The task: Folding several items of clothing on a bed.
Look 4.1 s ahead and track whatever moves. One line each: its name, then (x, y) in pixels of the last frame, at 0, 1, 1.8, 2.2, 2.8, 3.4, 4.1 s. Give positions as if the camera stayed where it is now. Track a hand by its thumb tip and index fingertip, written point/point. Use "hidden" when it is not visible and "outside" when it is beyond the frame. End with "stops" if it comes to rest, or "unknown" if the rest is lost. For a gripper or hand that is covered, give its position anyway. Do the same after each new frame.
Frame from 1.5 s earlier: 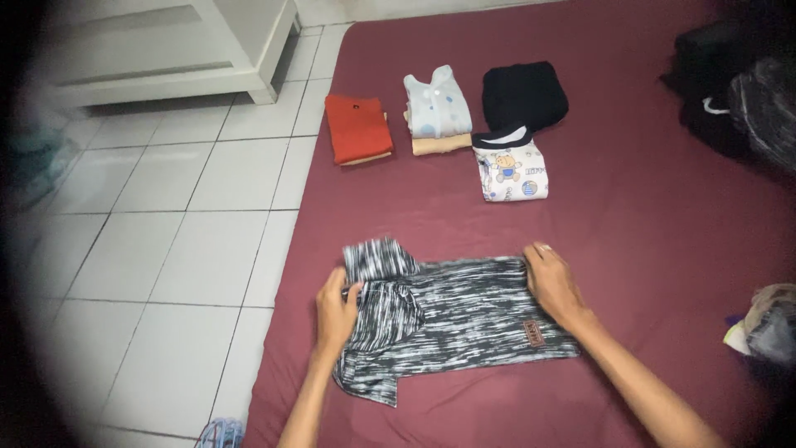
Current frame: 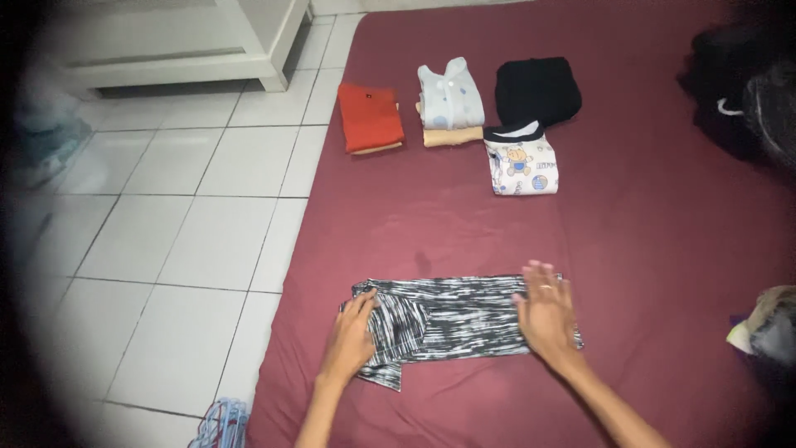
left hand: (369, 335)/(372, 295) (369, 344)/(384, 324) (376, 301)/(369, 303) (365, 329)/(371, 332) (396, 317)/(385, 284) (384, 383)/(381, 330) (374, 317)/(368, 321)
right hand: (519, 294)/(530, 265) (424, 333)/(414, 323) (414, 306)/(428, 303) (422, 332)/(423, 334) (520, 298)/(529, 266) (423, 350)/(410, 338) (412, 308)/(415, 297)

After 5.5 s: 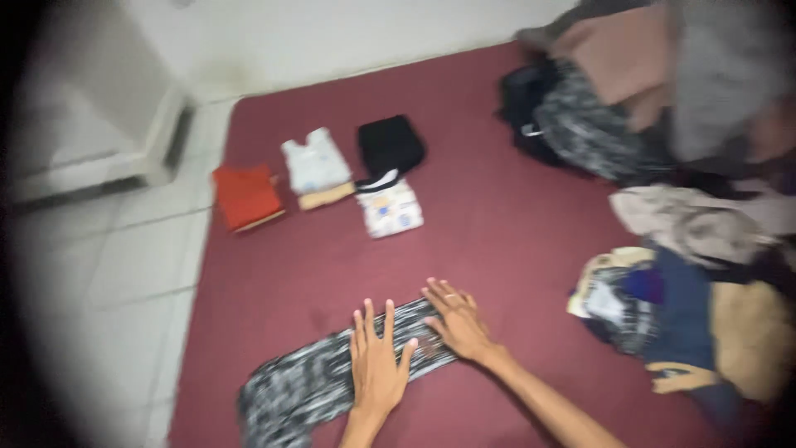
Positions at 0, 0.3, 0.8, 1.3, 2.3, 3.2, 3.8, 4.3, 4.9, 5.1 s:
black and white streaked shorts: (622, 311) (622, 311) (599, 311) (626, 298) (441, 234) (357, 423) (374, 447) (353, 403) (424, 365) (381, 296)
left hand: (413, 339)/(383, 301) (513, 298)/(495, 262) (589, 332)/(582, 298) (568, 316)/(554, 284) (391, 228)/(355, 204) (299, 312)/(275, 299) (301, 344)/(296, 294) (282, 361)/(286, 315) (381, 289)/(369, 275) (411, 270)/(375, 248)
right hand: (426, 320)/(425, 288) (524, 274)/(522, 246) (607, 357)/(583, 296) (664, 264)/(662, 268) (522, 108)/(540, 96) (417, 301)/(435, 277) (447, 294)/(461, 267) (478, 282)/(472, 267) (437, 241)/(417, 247) (403, 245)/(385, 225)

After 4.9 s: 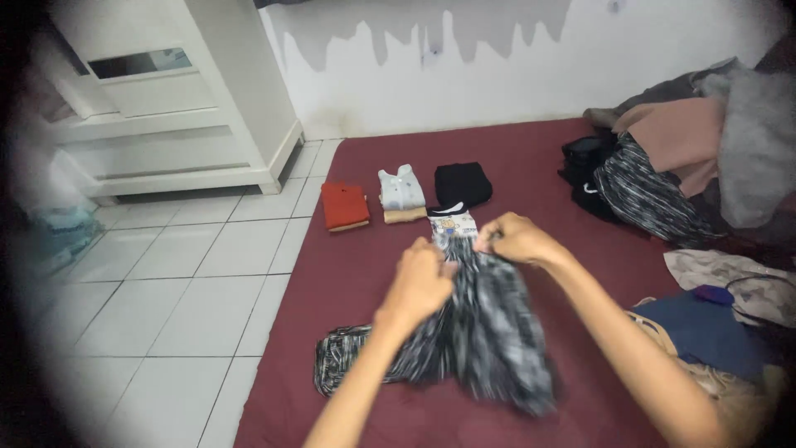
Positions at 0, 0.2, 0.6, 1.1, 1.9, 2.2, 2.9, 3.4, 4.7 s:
black and white streaked shorts: (479, 321) (459, 258) (470, 314) (506, 294) (508, 286) (503, 381) (509, 383) (513, 383) (522, 396)
left hand: (450, 270)/(441, 260) (476, 256)/(451, 236) (458, 259)/(464, 244) (457, 330)/(445, 326) (443, 306)/(444, 290) (457, 422)/(457, 419) (513, 430)/(499, 402) (517, 409)/(515, 383) (491, 370)/(483, 351)
right hand: (495, 248)/(478, 252) (469, 243)/(457, 227) (474, 262)/(485, 240) (525, 245)/(535, 234) (574, 289)/(563, 273) (573, 385)/(564, 376) (561, 429)/(550, 394) (526, 405)/(519, 380) (545, 411)/(545, 357)

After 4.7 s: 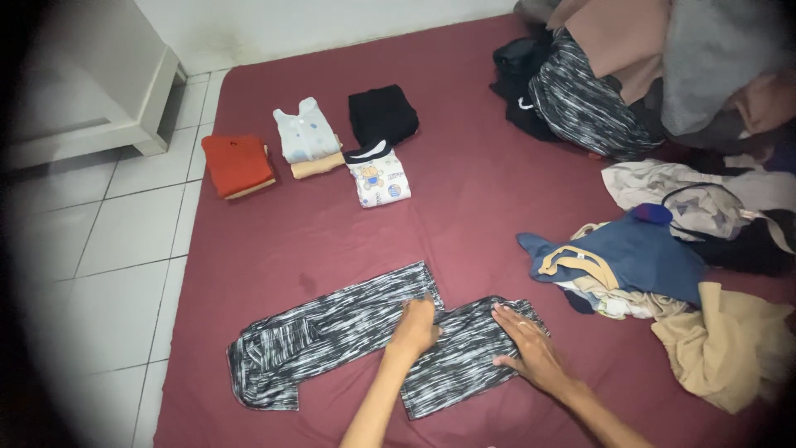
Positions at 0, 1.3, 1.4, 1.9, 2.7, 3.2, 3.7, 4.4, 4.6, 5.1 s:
black and white streaked shorts: (470, 355) (467, 345) (469, 348) (470, 353) (471, 350) (476, 345) (477, 351) (389, 321) (363, 319) (356, 318)
left hand: (438, 330)/(428, 311) (435, 324)/(412, 292) (432, 316)/(418, 278) (439, 332)/(454, 300) (411, 342)/(423, 328) (451, 336)/(447, 327) (431, 348)/(420, 331) (337, 318)/(318, 305) (307, 314)/(289, 301) (309, 359)/(315, 371)
right hand: (494, 365)/(492, 310) (494, 332)/(499, 299) (512, 315)/(505, 281) (511, 311)/(511, 304) (528, 320)/(524, 310) (518, 317)/(533, 313) (519, 327)/(521, 299) (435, 295)/(443, 279) (399, 288)/(411, 273) (405, 298)/(385, 269)

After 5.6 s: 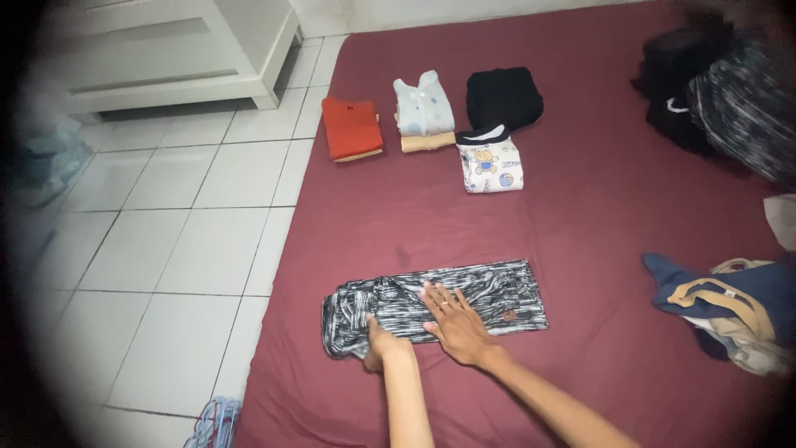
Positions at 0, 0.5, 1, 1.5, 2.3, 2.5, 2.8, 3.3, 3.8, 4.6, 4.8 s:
black and white streaked collared shirt: (417, 307) (472, 279) (491, 293) (497, 292) (493, 296) stops
left hand: (370, 309)/(372, 320) (470, 293)/(459, 273) (497, 321)/(499, 270) (478, 293)/(467, 259) (478, 303)/(468, 267) (489, 315)/(469, 267) (492, 324)/(469, 267) (492, 325)/(472, 270) (483, 307)/(473, 291) (468, 312)/(471, 299) (466, 312)/(470, 299)
right hand: (425, 324)/(423, 291) (491, 274)/(461, 278) (563, 284)/(526, 282) (528, 307)/(536, 296) (543, 307)/(560, 303) (551, 316)/(539, 299) (543, 317)/(536, 300) (548, 293)/(531, 291) (540, 297)/(549, 283) (546, 287)/(542, 288) (550, 293)/(542, 287)

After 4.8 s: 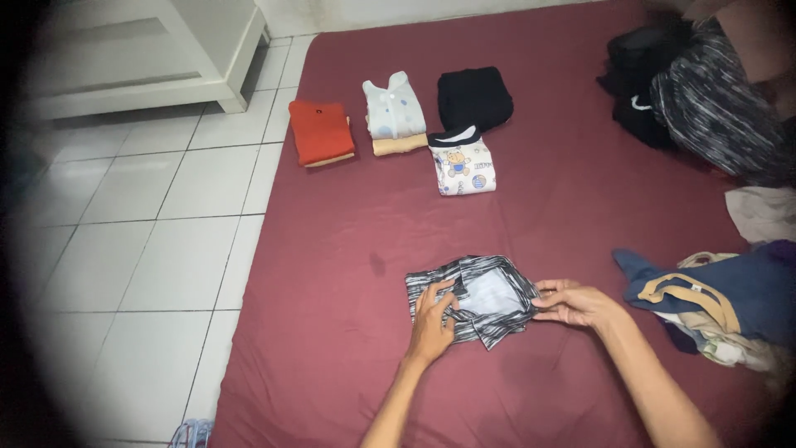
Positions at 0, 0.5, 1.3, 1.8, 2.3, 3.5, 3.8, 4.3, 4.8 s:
left hand: (450, 321)/(454, 308) (456, 314)/(452, 306) (443, 294)/(437, 289) (414, 281)/(417, 276) (416, 282)/(417, 281) (470, 302)/(455, 302) (473, 303)/(457, 301) (457, 300)/(451, 296) (466, 311)/(464, 284)
right hand: (533, 297)/(526, 291) (538, 290)/(541, 283) (527, 298)/(539, 294) (459, 347)/(446, 329) (445, 353)/(441, 342) (484, 286)/(488, 275) (477, 284)/(479, 272) (489, 306)/(488, 303) (506, 299)/(497, 277)

